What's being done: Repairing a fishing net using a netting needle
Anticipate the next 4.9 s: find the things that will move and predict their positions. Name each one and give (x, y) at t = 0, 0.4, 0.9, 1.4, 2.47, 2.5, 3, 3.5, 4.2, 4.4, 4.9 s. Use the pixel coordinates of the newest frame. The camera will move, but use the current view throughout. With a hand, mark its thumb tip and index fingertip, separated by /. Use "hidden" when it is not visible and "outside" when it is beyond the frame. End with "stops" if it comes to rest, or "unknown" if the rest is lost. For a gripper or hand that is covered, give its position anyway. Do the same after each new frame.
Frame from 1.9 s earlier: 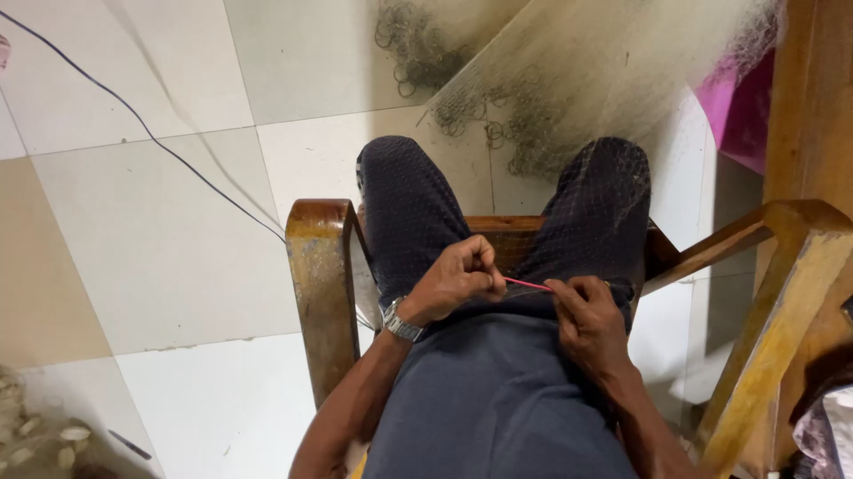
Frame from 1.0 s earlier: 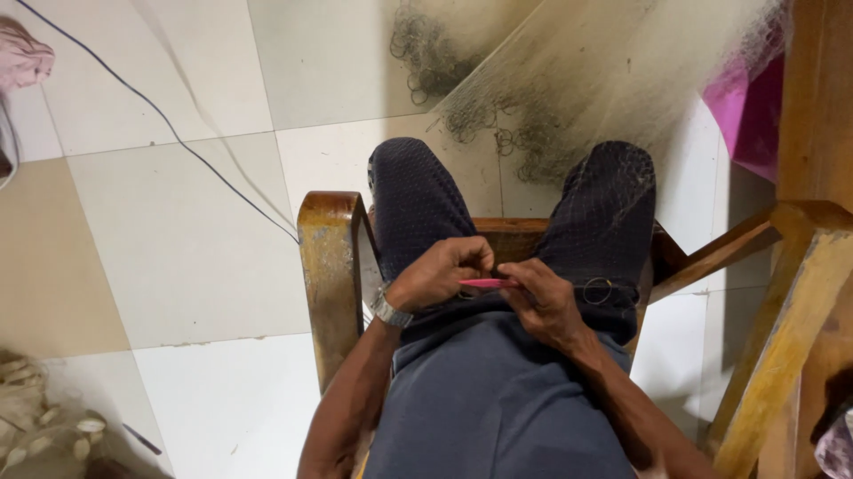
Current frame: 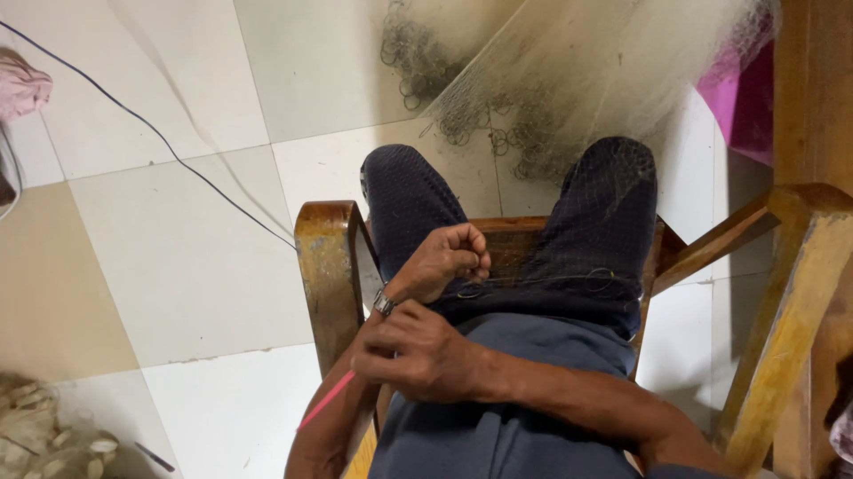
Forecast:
pink netting needle: (344, 382) (317, 408) (315, 394) (299, 332) (287, 294) (288, 297) (539, 262) (530, 279) (526, 285) (513, 276) (512, 288)
translucent fishing net: (604, 90) (596, 83) (594, 75) (598, 75) (603, 72) (604, 72) (604, 74) (614, 77) stops
left hand: (477, 262)/(479, 252) (488, 264)/(483, 262) (493, 264)/(487, 262) (493, 265)/(489, 255) (503, 264)/(491, 256) (502, 263)/(490, 256) (505, 268)/(488, 252) (499, 265)/(482, 251) (504, 267)/(483, 254) (506, 266)/(485, 256) (508, 277)/(492, 270)
right hand: (372, 353)/(361, 365) (339, 384)/(335, 391) (343, 358)/(334, 377) (340, 302)/(316, 322) (313, 293)/(307, 294) (315, 294)/(312, 298) (555, 271)/(547, 263) (542, 286)/(537, 278) (533, 292)/(528, 286) (514, 289)/(512, 285) (515, 276)/(515, 256)

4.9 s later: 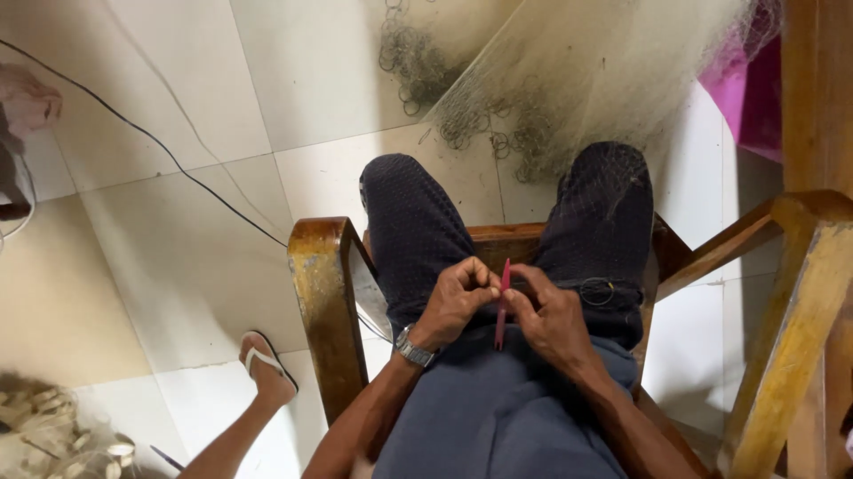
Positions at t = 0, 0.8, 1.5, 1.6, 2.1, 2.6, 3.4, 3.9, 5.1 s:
pink netting needle: (503, 305) (544, 244) (280, 445) (265, 404) (263, 349) (487, 231) (508, 289) (496, 274) (330, 454)
left hand: (500, 292)/(484, 285) (497, 285)/(486, 276) (490, 302)/(470, 290) (488, 303)/(467, 290) (485, 311)/(468, 292) (485, 277)/(469, 273) (482, 277)/(470, 272) (489, 279)/(474, 269) (483, 279)/(469, 274)
right hand: (505, 292)/(505, 273) (531, 234)/(524, 237) (303, 453)/(255, 444) (283, 420)/(240, 390) (273, 364)/(249, 338) (468, 271)/(479, 272) (516, 294)/(516, 281) (507, 279)/(504, 263) (357, 423)/(341, 435)

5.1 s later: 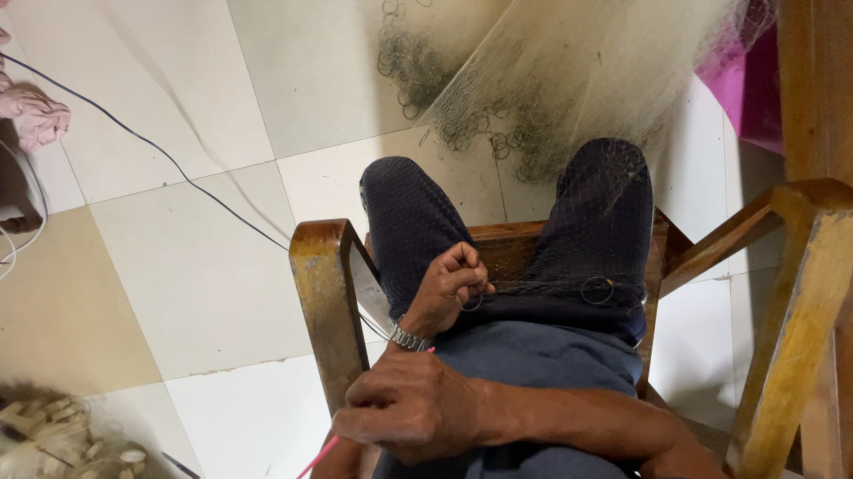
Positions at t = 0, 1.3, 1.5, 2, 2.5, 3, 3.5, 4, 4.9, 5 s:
pink netting needle: (333, 442) (257, 415) (264, 388) (251, 340) (263, 310) (277, 352) (501, 276) (511, 290) (504, 285) (501, 288)
translucent fishing net: (600, 92) (593, 94) (597, 92) (594, 83) (597, 77) (602, 74) (594, 76) (596, 78) stops
left hand: (484, 273)/(470, 268) (479, 267)/(477, 268) (470, 272)/(474, 265) (471, 283)/(467, 269) (473, 272)/(468, 262) (485, 285)/(473, 271) (470, 272)/(477, 262) (472, 271)/(478, 263) (468, 264)/(481, 261) (468, 263)/(481, 259)
right hand: (360, 411)/(344, 424) (291, 391)/(259, 398) (298, 367)/(268, 370) (289, 318)/(256, 324) (294, 290)/(265, 293) (268, 342)/(254, 359) (529, 286)/(502, 268) (526, 295)/(512, 288) (517, 290)/(506, 282) (506, 290)/(503, 280)

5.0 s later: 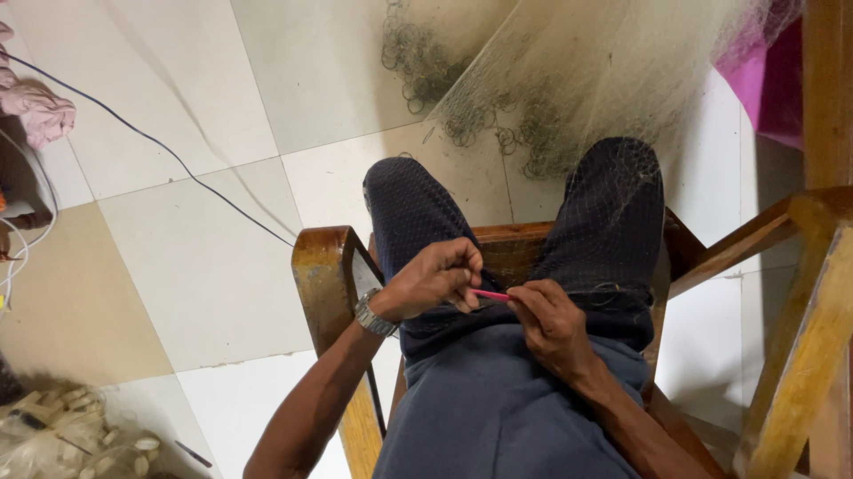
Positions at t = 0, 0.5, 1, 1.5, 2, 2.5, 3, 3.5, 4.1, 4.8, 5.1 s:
pink netting needle: (504, 298) (466, 296) (351, 411) (335, 377) (470, 189) (449, 177) (443, 181) (414, 206) (323, 454) (480, 300) (333, 396)
translucent fishing net: (609, 88) (613, 87) (609, 89) (609, 91) (618, 91) (623, 91) (628, 93) (628, 98) stops
left hand: (470, 273)/(484, 269) (474, 274)/(482, 269) (465, 281)/(481, 271) (436, 380)/(452, 387) (477, 298)/(485, 287) (472, 311)/(489, 292) (478, 302)/(487, 265) (486, 312)/(483, 298) (475, 314)/(467, 297) (491, 310)/(491, 297) (482, 309)/(470, 293)
right hand: (509, 300)/(506, 291) (465, 294)/(468, 292) (342, 412)/(327, 420) (349, 338)/(341, 348) (462, 197)/(461, 189) (448, 181)/(445, 184) (434, 187)/(437, 184) (411, 206)/(411, 200) (300, 454)/(307, 458) (464, 317)/(452, 304) (348, 385)/(338, 394)

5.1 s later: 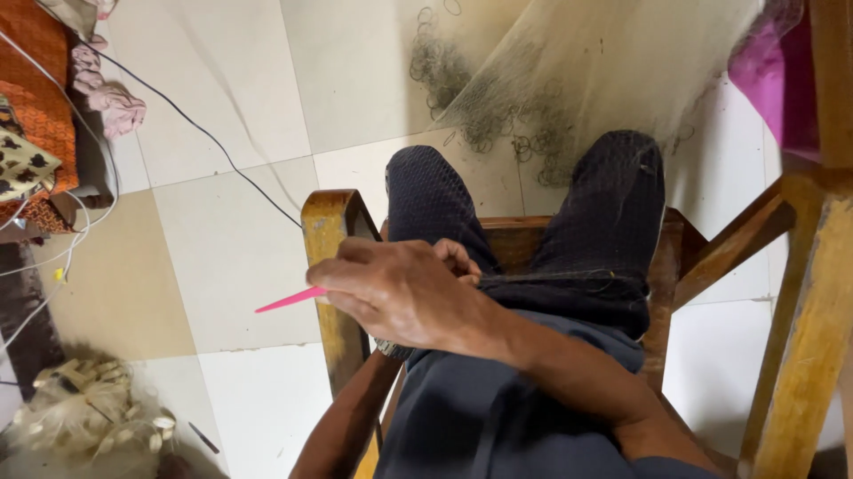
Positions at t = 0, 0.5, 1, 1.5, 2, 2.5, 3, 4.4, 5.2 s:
pink netting needle: (315, 291) (288, 314) (273, 311) (316, 289) (380, 214) (389, 215) (367, 235) (516, 261) (499, 273)
translucent fishing net: (617, 82) (625, 83) (626, 82) (615, 82) (622, 79) (622, 79) (627, 80) (617, 78) (598, 74)
left hand: (477, 280)/(466, 263) (482, 284)/(470, 270) (473, 274)/(469, 264) (470, 277)/(464, 257) (467, 278)/(460, 257) (436, 282)/(429, 265) (437, 275)/(430, 259) (473, 257)/(465, 233) (468, 256)/(464, 230)
right hand: (329, 286)/(318, 289) (307, 299)/(277, 300) (294, 293)/(261, 294) (339, 274)/(302, 279) (396, 211)/(373, 207) (404, 208)/(380, 207) (387, 225)/(358, 231) (525, 270)/(515, 255) (508, 283)/(501, 272)

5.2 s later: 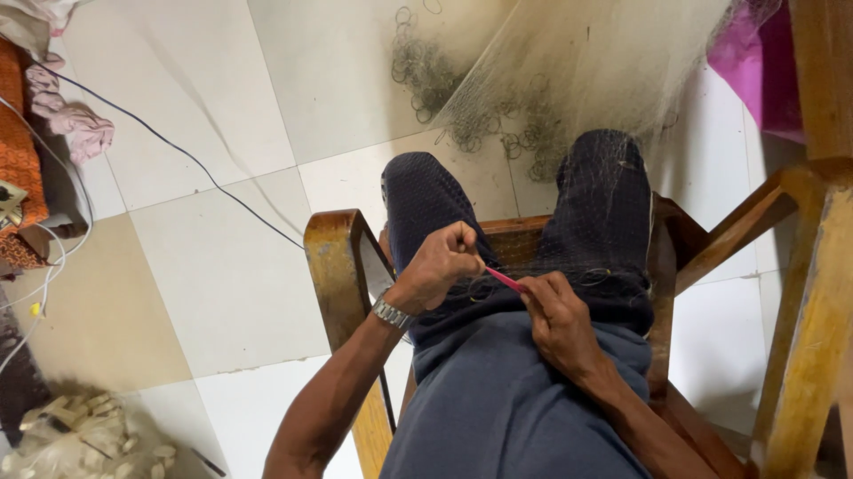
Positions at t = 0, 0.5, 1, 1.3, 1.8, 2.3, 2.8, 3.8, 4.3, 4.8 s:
pink netting needle: (513, 285) (501, 282) (497, 273) (501, 292) (503, 293) (528, 210) (521, 244) (538, 246) (536, 259) (509, 267)
translucent fishing net: (601, 81) (616, 81) (622, 80) (619, 79) (617, 81) (618, 78) (611, 77) stops
left hand: (480, 270)/(473, 244) (482, 269)/(471, 247) (494, 273)/(495, 254) (495, 282)/(503, 267) (500, 289)/(507, 266) (498, 281)/(499, 255) (496, 279)/(495, 258) (497, 284)/(492, 261) (497, 282)/(490, 261) (493, 277)/(486, 253)
right hand: (523, 294)/(515, 284) (505, 290)/(501, 285) (497, 283)/(497, 276) (508, 283)/(505, 275) (497, 262)/(500, 261) (532, 212)/(520, 205) (489, 251)/(480, 249) (530, 247)/(513, 252) (540, 259)/(515, 256) (514, 267)/(497, 258)

